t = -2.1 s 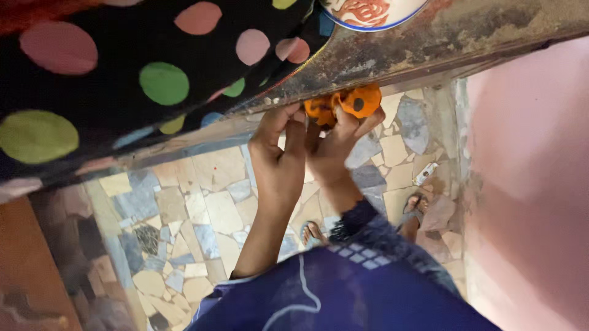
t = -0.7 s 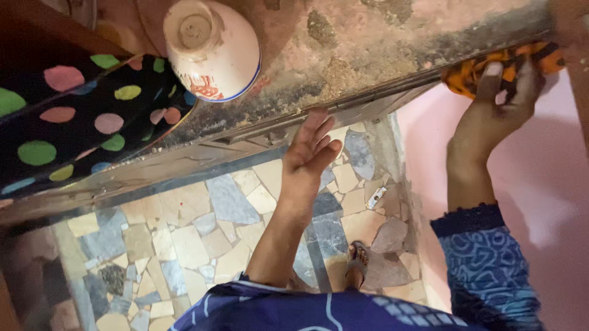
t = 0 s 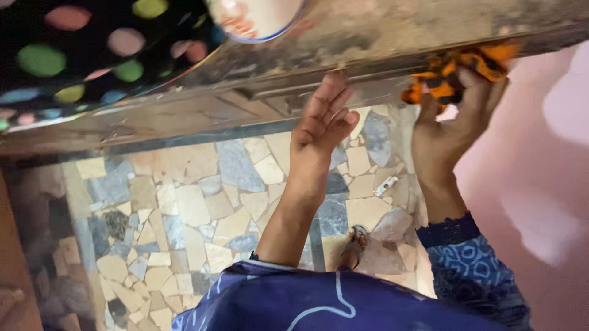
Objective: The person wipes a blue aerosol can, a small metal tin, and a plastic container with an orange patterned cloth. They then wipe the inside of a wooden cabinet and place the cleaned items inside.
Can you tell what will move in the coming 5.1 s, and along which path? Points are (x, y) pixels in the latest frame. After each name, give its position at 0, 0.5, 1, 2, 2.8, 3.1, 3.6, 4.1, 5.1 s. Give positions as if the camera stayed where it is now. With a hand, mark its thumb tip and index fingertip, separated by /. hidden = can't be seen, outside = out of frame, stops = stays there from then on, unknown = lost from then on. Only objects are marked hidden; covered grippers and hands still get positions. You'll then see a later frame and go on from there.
orange patterned cloth: (458, 74) (354, 84) (242, 100) (93, 120) outside outside outside outside outside
left hand: (349, 121)/(337, 75) (201, 153)/(201, 132) (77, 174)/(69, 158) (11, 165)/outside outside outside outside outside outside
right hand: (432, 92)/(450, 76) (339, 79)/(389, 68) unknown

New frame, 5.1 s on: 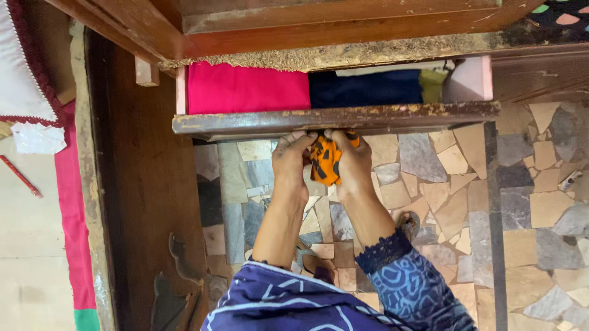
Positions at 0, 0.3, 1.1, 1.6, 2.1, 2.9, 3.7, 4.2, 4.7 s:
orange patterned cloth: (328, 157) (330, 185) (343, 224) (285, 155) (376, 154) (182, 173) (416, 172) (378, 173) outside
wooden drawer of folded clothes: (336, 99) (337, 117) (342, 137) (336, 133) stops
left hand: (313, 135)/(307, 133) (313, 162)/(308, 162) (312, 211)/(308, 202) (269, 173)/(266, 143) (268, 162)/(263, 134) (165, 180)/(184, 165) (275, 152)/(255, 111) (298, 150)/(287, 116) (581, 161)/(567, 150)
right hand: (334, 133)/(331, 131) (335, 164)/(334, 160) (345, 205)/(343, 202) (295, 183)/(290, 153) (376, 167)/(365, 138) (186, 205)/(176, 178) (409, 192)/(415, 169) (387, 195)/(381, 170) outside

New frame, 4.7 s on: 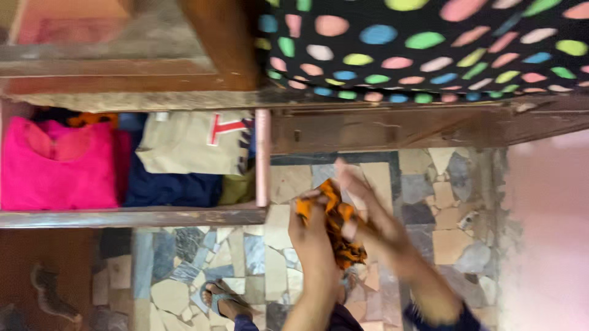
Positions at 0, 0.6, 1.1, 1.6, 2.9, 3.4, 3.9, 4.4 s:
orange patterned cloth: (331, 223) (363, 207) (354, 202) (360, 214) (344, 242) (332, 251) (166, 276) outside
wooden drawer of cosmetics: (391, 118) (392, 110) (404, 116) (405, 138) (404, 157) (410, 152) (410, 152) hidden
left hand: (319, 197)/(318, 187) (352, 177)/(362, 171) (346, 168)/(351, 163) (348, 175)/(349, 178) (346, 213)/(342, 207) (328, 216)/(334, 219) (182, 266)/(201, 258) outside
right hand: (353, 215)/(349, 171) (404, 113)/(400, 101) (406, 142)/(404, 135) (410, 192)/(405, 186) (399, 216)/(397, 209) (370, 259)/(378, 237) (167, 281)/(162, 260) outside

